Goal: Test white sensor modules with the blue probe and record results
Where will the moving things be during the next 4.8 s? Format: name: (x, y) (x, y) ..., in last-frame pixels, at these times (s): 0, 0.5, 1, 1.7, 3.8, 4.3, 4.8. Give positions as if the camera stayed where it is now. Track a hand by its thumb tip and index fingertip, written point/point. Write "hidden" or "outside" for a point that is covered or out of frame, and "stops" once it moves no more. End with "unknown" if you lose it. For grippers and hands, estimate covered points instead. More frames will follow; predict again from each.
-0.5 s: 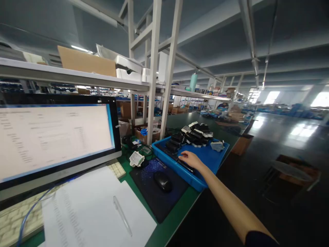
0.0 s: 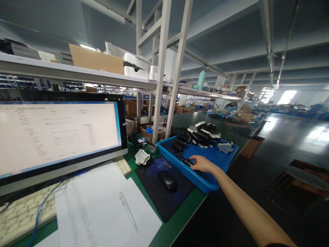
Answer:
white and black sensor module: (191, 162) (164, 169) outside outside outside outside outside
right hand: (193, 168)/(190, 161) (165, 159)/(163, 157) outside outside unknown

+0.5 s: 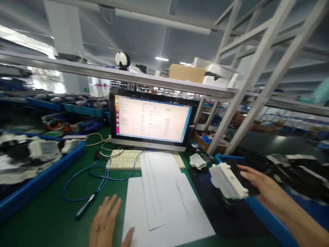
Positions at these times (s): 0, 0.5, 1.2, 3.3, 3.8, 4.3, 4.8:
white and black sensor module: (230, 180) (115, 202) (117, 196) (124, 191) (123, 191) (122, 193) (117, 196)
right hand: (236, 172)/(230, 169) (128, 176)/(125, 179) (119, 196)/(123, 183) unknown

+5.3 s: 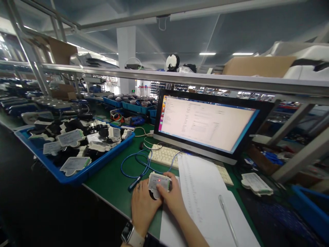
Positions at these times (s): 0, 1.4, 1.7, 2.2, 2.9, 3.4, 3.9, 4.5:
blue probe with cable: (135, 184) (135, 184) (137, 180) (144, 167) (156, 167) (155, 172) stops
black computer mouse: hidden hidden hidden outside outside (308, 242) outside outside
left hand: (155, 189)/(151, 182) (156, 192)/(151, 182) (138, 187)/(137, 175) (144, 172)/(145, 167) (155, 172)/(155, 167) (153, 177)/(155, 170) stops
right hand: (160, 185)/(164, 176) (161, 185)/(164, 175) (165, 182)/(164, 174) (158, 194)/(162, 170) (159, 192)/(165, 169) (288, 234)/(292, 216) (292, 245)/(288, 229) (293, 246)/(286, 229)

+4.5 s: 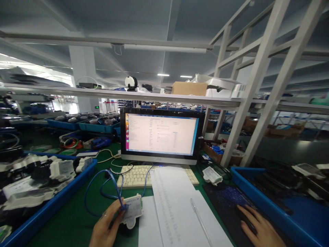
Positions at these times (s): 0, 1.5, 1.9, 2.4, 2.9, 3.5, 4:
white pen: (201, 222) (201, 222) (201, 222) (201, 222) (198, 216) outside outside
blue probe with cable: (123, 207) (124, 206) (123, 205) (92, 237) (95, 238) stops
black computer mouse: (248, 220) (249, 220) (248, 220) (232, 217) (250, 227) stops
left hand: (122, 215)/(124, 202) (122, 215)/(124, 203) (121, 214)/(121, 204) (91, 240)/(94, 229) outside outside outside
right hand: (244, 220)/(238, 207) (244, 220)/(238, 207) (242, 218)/(237, 206) (225, 217)/(223, 207) (198, 225)/(206, 232) (178, 242)/outside (178, 244)/outside

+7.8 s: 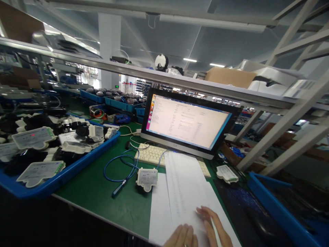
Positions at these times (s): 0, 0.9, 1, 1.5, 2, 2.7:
left hand: (195, 242)/(195, 237) outside/(197, 235) stops
right hand: (207, 216)/(201, 205) (192, 210)/(197, 221) (191, 211)/(197, 221) (192, 211)/(199, 222) stops

